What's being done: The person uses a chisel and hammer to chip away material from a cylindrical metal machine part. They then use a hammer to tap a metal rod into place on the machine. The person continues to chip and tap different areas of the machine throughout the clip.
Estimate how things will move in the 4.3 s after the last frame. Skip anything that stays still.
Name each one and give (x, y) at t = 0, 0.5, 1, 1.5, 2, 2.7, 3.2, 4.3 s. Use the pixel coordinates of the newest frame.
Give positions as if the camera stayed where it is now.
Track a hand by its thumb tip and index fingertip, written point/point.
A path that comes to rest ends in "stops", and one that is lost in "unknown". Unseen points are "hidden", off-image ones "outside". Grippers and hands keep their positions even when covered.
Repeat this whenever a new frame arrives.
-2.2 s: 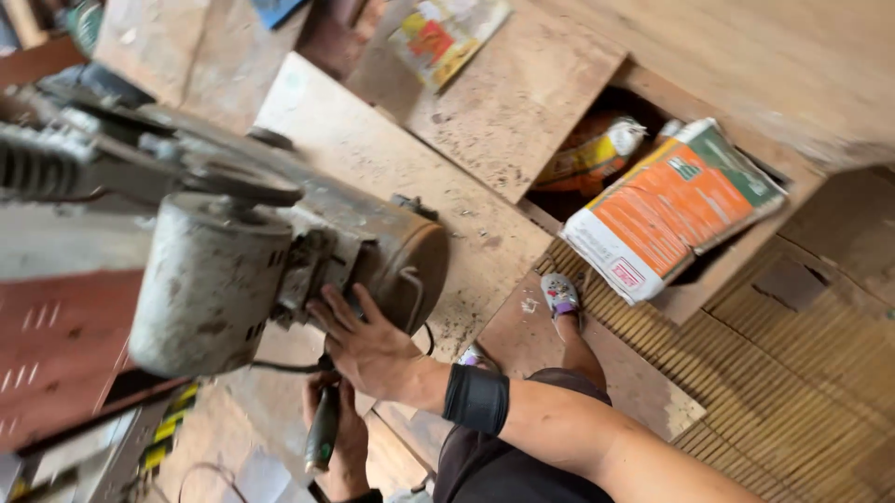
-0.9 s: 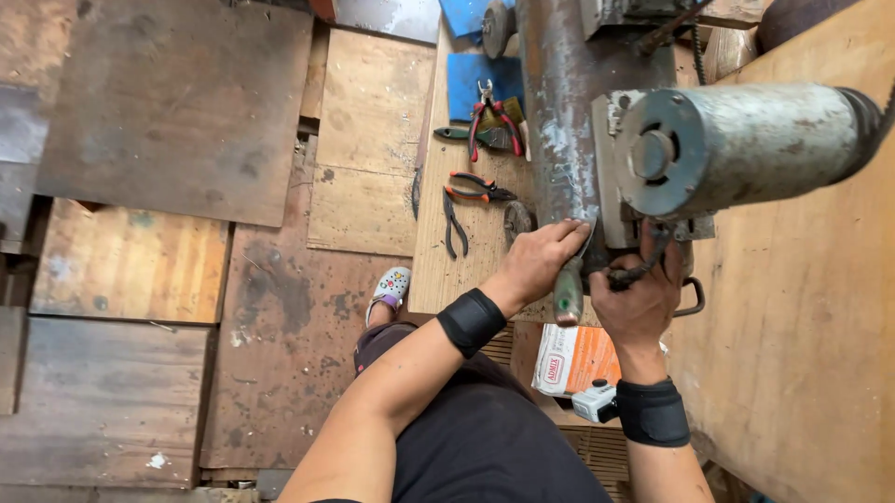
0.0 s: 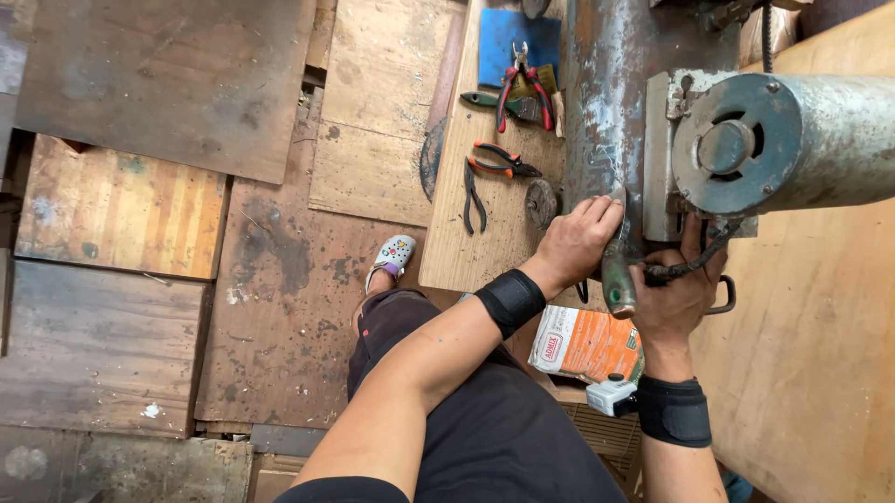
green-handled scraper chisel: (617, 268) (615, 253) (611, 259) (604, 253) (604, 257) (605, 269) (598, 256) (584, 319)
left hand: (609, 223)/(618, 201) (605, 225)/(617, 203) (603, 222)/(613, 202) (600, 223)/(613, 200) (615, 212)/(623, 197) (611, 224)/(626, 210) (604, 219)/(616, 203) (604, 292)/(623, 278)
right hand: (636, 262)/(649, 266) (640, 263)/(652, 272) (645, 265)/(659, 281) (652, 273)/(661, 281) (651, 270)/(664, 284) (663, 273)/(678, 284) (660, 275)/(677, 285) (678, 275)/(699, 272)

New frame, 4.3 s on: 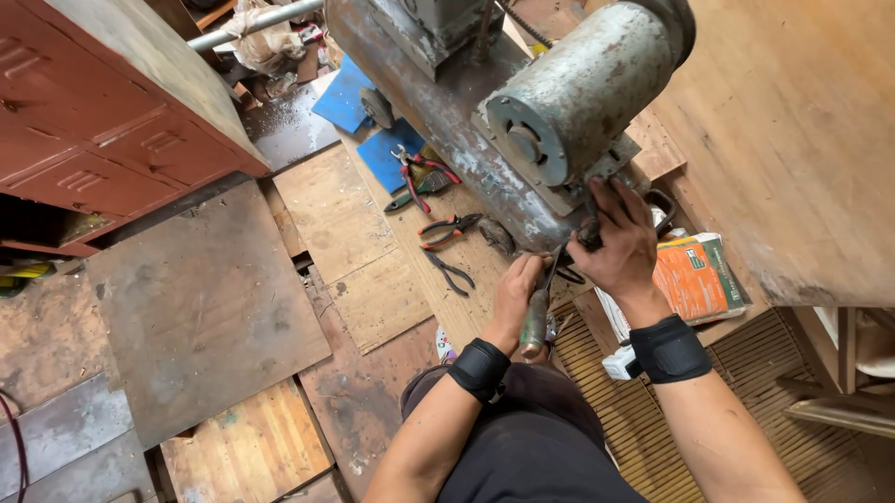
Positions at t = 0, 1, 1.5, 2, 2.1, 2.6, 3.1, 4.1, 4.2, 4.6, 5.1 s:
green-handled scraper chisel: (538, 307) (564, 358) (474, 289) (291, 205) (261, 199) (300, 126) (327, 66) (338, 36) (334, 35) (347, 45) (367, 66)
left hand: (541, 276)/(546, 257) (583, 316)/(588, 294) (502, 247)/(499, 227) (312, 164)/(306, 148) (284, 153)/(275, 136) (313, 106)/(305, 75) (336, 48)/(333, 21) (348, 24)/outside (346, 19)/outside (357, 33)/outside (366, 44)/(374, 22)
right hand: (577, 231)/(590, 219) (631, 268)/(637, 261) (534, 231)/(538, 234) (362, 116)/(364, 117) (342, 95)/(348, 99) outside outside outside outside outside outside

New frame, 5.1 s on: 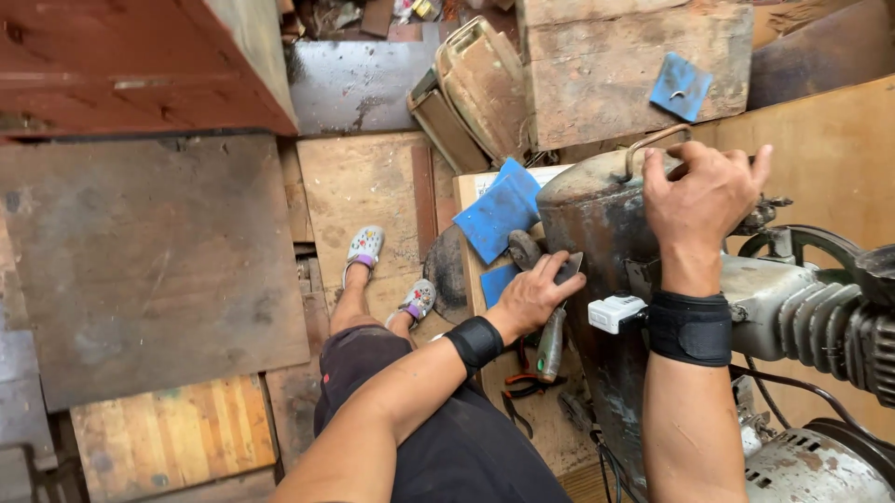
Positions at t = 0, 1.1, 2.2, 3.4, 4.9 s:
green-handled scraper chisel: (555, 324) (563, 324) (568, 327) (544, 306) (515, 252)
left hand: (559, 286)/(583, 275) (561, 280)/(580, 271) (560, 288)/(584, 273) (538, 273)/(560, 256) (523, 230)/(542, 206)
right hand: (660, 163)/(672, 161) (660, 171)/(676, 171) (656, 163)/(672, 165) (650, 144)/(673, 150) (646, 129)/(654, 145)

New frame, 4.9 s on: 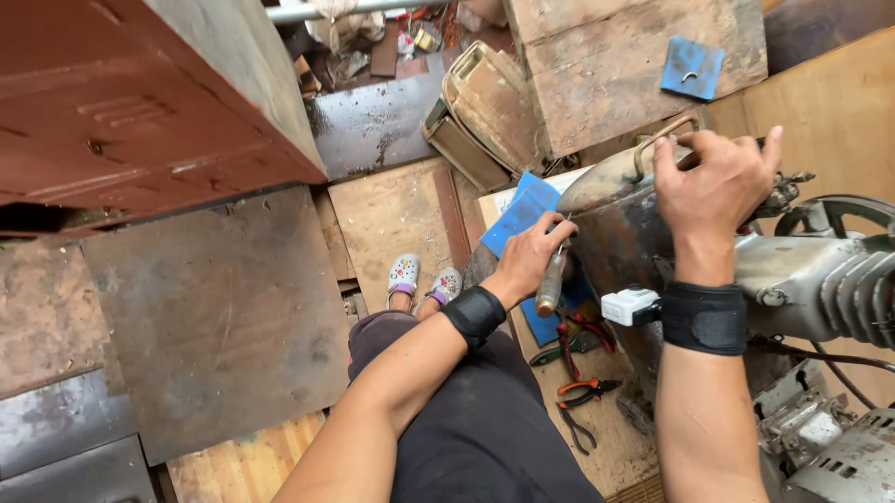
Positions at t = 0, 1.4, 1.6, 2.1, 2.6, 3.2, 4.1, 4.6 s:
green-handled scraper chisel: (554, 272) (552, 220) (566, 203) (565, 214) (570, 185) (586, 200) (583, 226) (592, 227)
left hand: (557, 249)/(573, 224) (570, 203)/(566, 203) (569, 200)/(568, 196) (572, 209)/(572, 202) (590, 189)/(585, 194) (589, 200)/(590, 197) (589, 205)/(599, 201) (593, 209)/(597, 209)
right hand: (667, 138)/(678, 150) (685, 167)/(693, 157) (686, 170)/(694, 162) (701, 164)/(697, 164) (697, 165)/(694, 163) (697, 168)/(693, 167) (694, 168)/(691, 167) (703, 172)/(698, 174)

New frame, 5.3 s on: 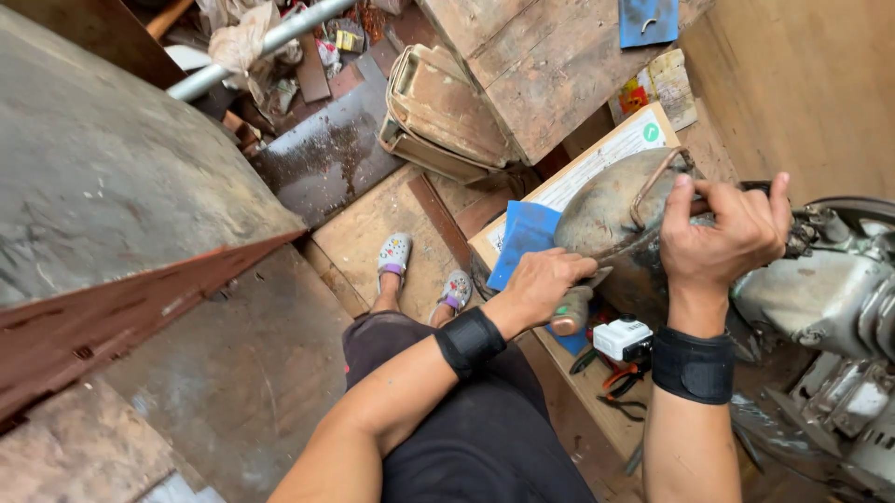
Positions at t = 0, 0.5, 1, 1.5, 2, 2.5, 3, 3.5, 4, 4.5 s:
green-handled scraper chisel: (576, 303) (545, 288) (526, 285) (513, 297) (515, 298) (534, 336) (603, 443) (660, 498) (675, 490) (637, 474)
metal hammer: (633, 458) (633, 458) (633, 458) (633, 458) (633, 458) (633, 458) (633, 458) outside outside outside
left hand: (574, 287)/(583, 278) (550, 275)/(556, 268) (549, 280)/(538, 277) (542, 298)/(538, 292) (555, 303)/(545, 296) (599, 345)/(597, 334) (641, 438)/(639, 428) (669, 492)/(675, 489) (677, 493)/(689, 492) (648, 480)/(659, 472)
right hand: (692, 194)/(686, 198) (673, 179)/(673, 192) (668, 191)/(664, 206) (671, 218)/(666, 232) (680, 218)/(673, 234) (727, 438)/(715, 432) (606, 491)/(618, 497) (593, 493)/(595, 490) outside outside

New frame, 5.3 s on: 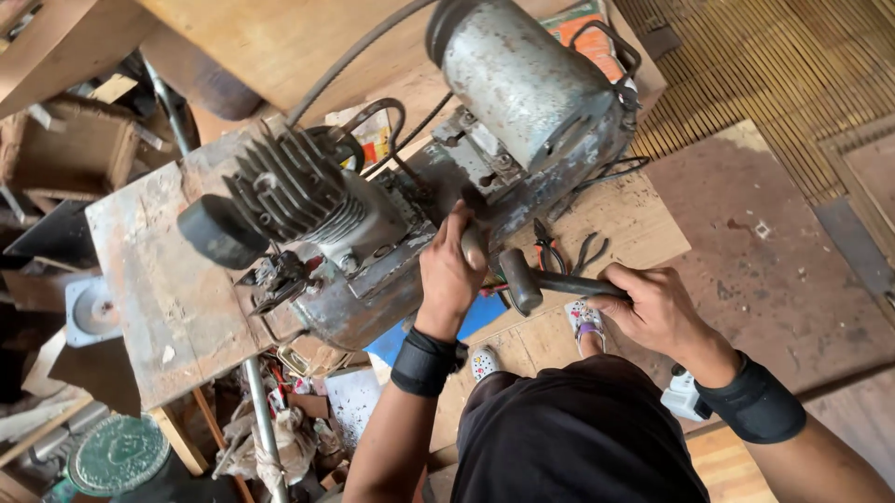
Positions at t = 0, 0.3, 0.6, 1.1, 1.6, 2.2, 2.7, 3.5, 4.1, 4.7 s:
green-handled scraper chisel: (473, 240) (479, 211) (486, 216) (508, 229) (523, 236) (547, 235) (541, 237) (539, 243) (542, 244) (546, 234)
metal hammer: (557, 282) (558, 257) (534, 253) (583, 250) (617, 266) (649, 271) (645, 274) (622, 283) (625, 283) (623, 274)
left hand: (483, 232)/(469, 209) (490, 226)/(477, 201) (491, 231)/(479, 199) (505, 244)/(499, 222) (527, 239)/(522, 225) (542, 238)/(540, 226) (538, 244)/(534, 230) (545, 244)/(538, 230) (539, 241)/(537, 229) (546, 241)/(544, 223)
right hand: (586, 301)/(614, 293) (583, 273)/(596, 265) (580, 276)/(593, 274) (610, 275)/(619, 276) (628, 288)/(632, 295) (654, 301)/(635, 313) (662, 308)/(643, 316) (640, 319)/(626, 326) (639, 312)/(632, 319) (647, 306)/(640, 317)

